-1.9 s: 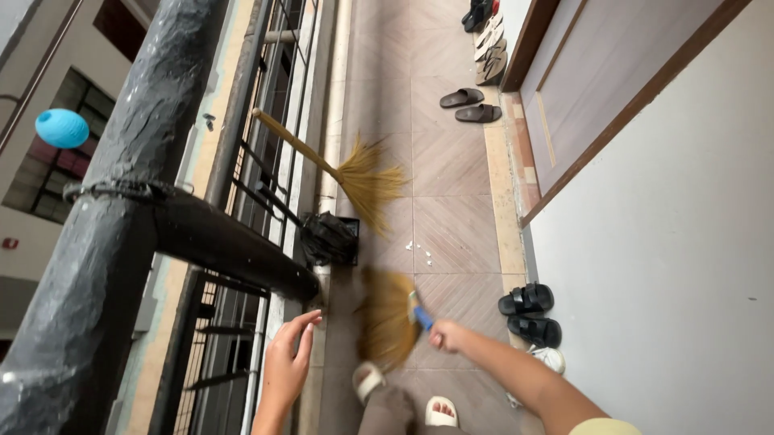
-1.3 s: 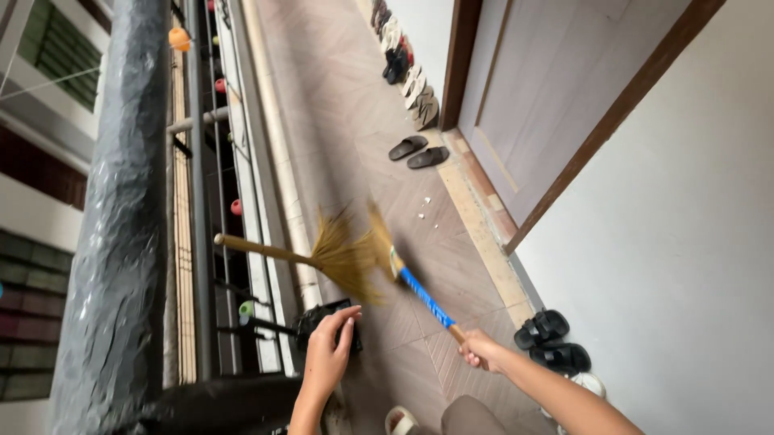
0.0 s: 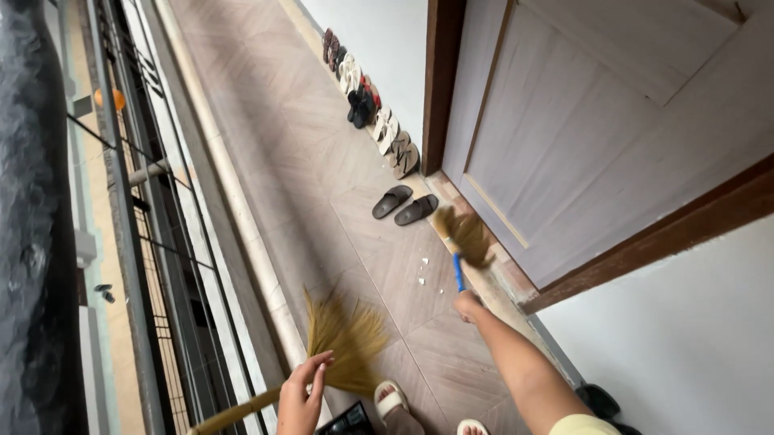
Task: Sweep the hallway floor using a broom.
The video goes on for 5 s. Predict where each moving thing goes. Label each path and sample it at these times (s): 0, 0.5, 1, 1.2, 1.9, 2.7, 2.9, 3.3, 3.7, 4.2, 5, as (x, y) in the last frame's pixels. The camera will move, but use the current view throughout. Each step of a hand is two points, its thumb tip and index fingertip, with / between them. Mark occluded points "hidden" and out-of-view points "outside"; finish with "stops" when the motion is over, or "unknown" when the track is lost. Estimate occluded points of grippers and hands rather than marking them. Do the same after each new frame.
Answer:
grass broom with blue handle: (460, 251) (434, 248) (454, 306) (402, 268) (440, 213) (350, 285) (381, 302) (388, 186) (337, 296) (354, 174) (373, 185)
left hand: (324, 364)/(329, 350) (338, 321)/(345, 313) (327, 320)/(334, 313) (330, 322)/(338, 313) (330, 340)/(336, 329) (343, 344)/(347, 331) (330, 347)/(333, 333) (319, 347)/(322, 335) (303, 292)/(307, 279) (275, 294)/(281, 285) (243, 236)/(253, 229)
right hand: (461, 300)/(459, 300) (488, 359)/(484, 324) (444, 353)/(446, 344) (426, 318)/(423, 305) (449, 273)/(446, 264) (445, 323)/(426, 308) (451, 310)/(442, 306) (438, 247)/(431, 241) (421, 316)/(405, 307) (390, 238)/(385, 234) (398, 208)/(398, 211)

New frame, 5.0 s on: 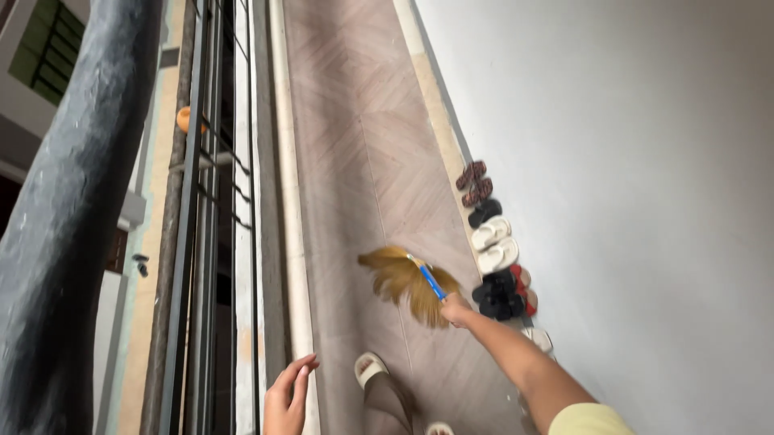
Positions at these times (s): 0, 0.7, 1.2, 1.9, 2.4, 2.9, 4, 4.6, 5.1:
grass broom with blue handle: (420, 271) (386, 273) (396, 170) (359, 298) (334, 226) (341, 281) (389, 194) (451, 207) (453, 166)
left hand: (304, 364)/(312, 352) (329, 281)/(336, 274) (321, 280)/(327, 274) (298, 307)/(304, 297) (300, 318)/(308, 309) (273, 341)/(280, 330) (272, 189)/(285, 185) (338, 106)/(349, 107) (348, 72)/(356, 76)
right hand: (443, 301)/(443, 304) (459, 301)/(448, 287) (429, 250)/(423, 234) (401, 320)/(395, 309) (380, 322)/(375, 298) (368, 298)/(370, 294) (392, 264)/(395, 252) (422, 239)/(428, 239) (440, 177)/(445, 178)

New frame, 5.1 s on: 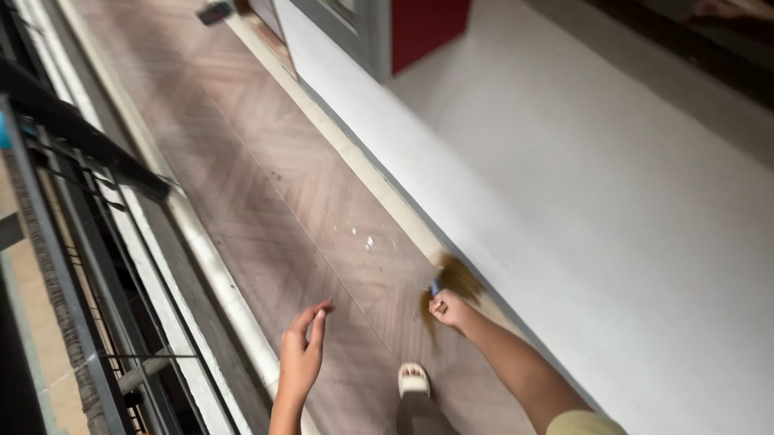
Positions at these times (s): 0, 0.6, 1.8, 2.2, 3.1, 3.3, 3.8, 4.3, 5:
grass broom with blue handle: (444, 280) (434, 188) (354, 335) (391, 311) (295, 291) (313, 223) (249, 208) (317, 136) (381, 117)
left hand: (322, 309)/(329, 300) (310, 284)/(317, 275) (301, 261)/(301, 254) (293, 272)/(290, 264) (216, 227)/(219, 220) (199, 236)/(204, 229) (196, 198)/(204, 193) (197, 166)/(205, 161) (257, 50)/(268, 50)
right hand: (435, 297)/(440, 295) (463, 273)/(457, 254) (404, 331)/(396, 335) (400, 271)/(401, 275) (341, 271)/(340, 273) (339, 223)/(339, 220) (323, 234)/(321, 233) (353, 175)/(354, 176) (406, 175)/(407, 166)

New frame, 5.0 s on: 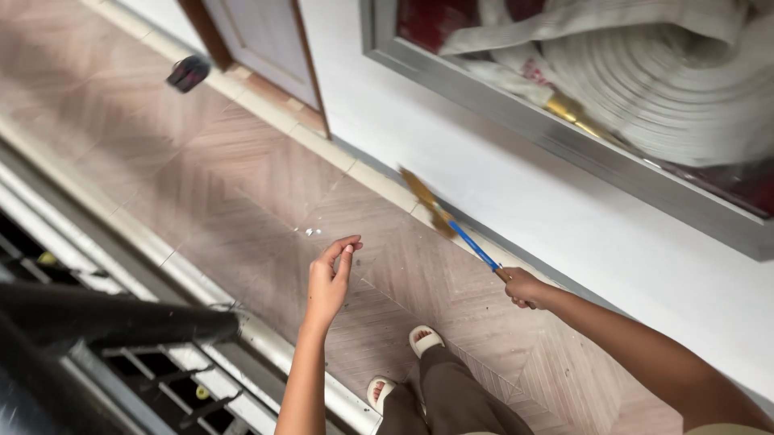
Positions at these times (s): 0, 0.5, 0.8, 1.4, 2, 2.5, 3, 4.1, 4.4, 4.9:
grass broom with blue handle: (449, 222) (464, 279) (374, 216) (427, 186) (333, 142) (384, 170) (340, 102) (325, 115) (240, 151) (192, 227)
left hand: (350, 247)/(357, 237) (322, 225)/(330, 216) (304, 214)/(309, 208) (296, 206)/(300, 199) (285, 187)/(289, 184) (274, 182)/(279, 180) (267, 165)/(271, 164) (212, 174)/(218, 172) (197, 191)/(203, 192) (139, 210)/(143, 211)
right hand: (511, 292)/(499, 272) (461, 299)/(462, 294) (424, 242)/(418, 238) (456, 222)/(452, 219) (417, 186)/(408, 173) (422, 191)/(415, 188) (417, 146)/(406, 136) (357, 133)/(355, 135) (299, 152)/(289, 152) (276, 223)/(274, 229)

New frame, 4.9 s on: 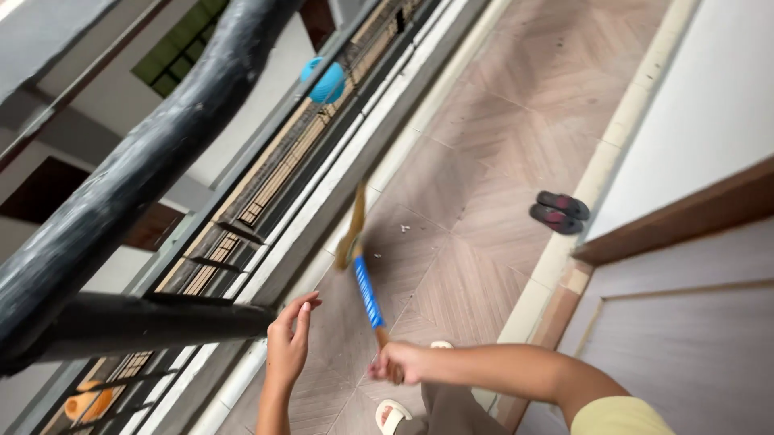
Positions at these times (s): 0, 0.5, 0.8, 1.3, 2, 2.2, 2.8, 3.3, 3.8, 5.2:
grass broom with blue handle: (358, 257) (381, 286) (465, 153) (351, 201) (410, 157) (380, 149) (414, 156) (366, 185) (469, 126) (538, 204)
left hand: (306, 304)/(314, 294) (311, 259)/(316, 249) (314, 243)/(319, 234) (330, 162)/(334, 156) (296, 160)/(302, 158) (296, 160)/(303, 157) (298, 171)/(305, 167) (325, 141)/(332, 140) (328, 135)/(336, 136) (364, 112)/(376, 115)
right hand: (381, 366)/(377, 358) (414, 299)/(413, 295) (458, 212)/(461, 210) (377, 249)/(375, 241) (412, 201)/(411, 201) (398, 229)/(396, 215) (419, 193)/(418, 190) (415, 247)/(409, 234) (473, 189)/(473, 185) (470, 273)/(492, 259)

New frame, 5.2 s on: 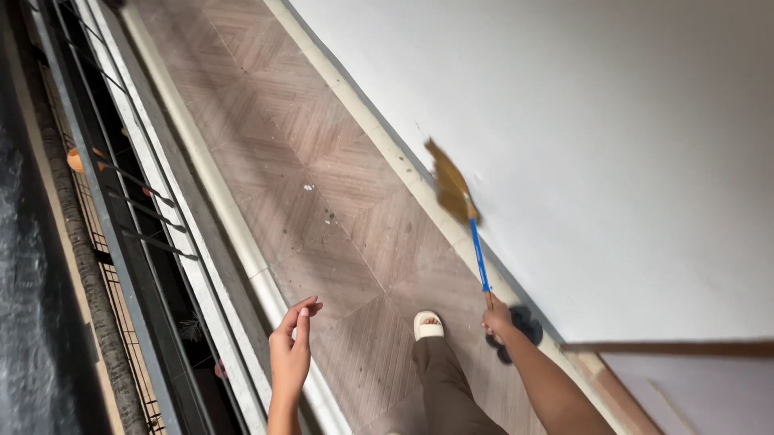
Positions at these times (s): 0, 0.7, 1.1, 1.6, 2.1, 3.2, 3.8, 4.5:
grass broom with blue handle: (469, 215) (436, 189) (455, 254) (450, 190) (371, 148) (353, 119) (361, 303) (296, 185)
left hand: (303, 307)/(313, 296) (335, 335)/(341, 321) (325, 324)/(331, 314) (313, 302)/(318, 293) (332, 281)/(322, 269) (330, 261)/(326, 254) (290, 227)/(288, 218) (269, 211)/(270, 205)
right hand: (485, 313)/(484, 284) (486, 291)/(480, 264) (465, 300)/(463, 294) (469, 269)/(464, 248) (422, 217)/(414, 212) (409, 185)/(406, 182) (384, 281)/(381, 281) (357, 214)/(352, 209)

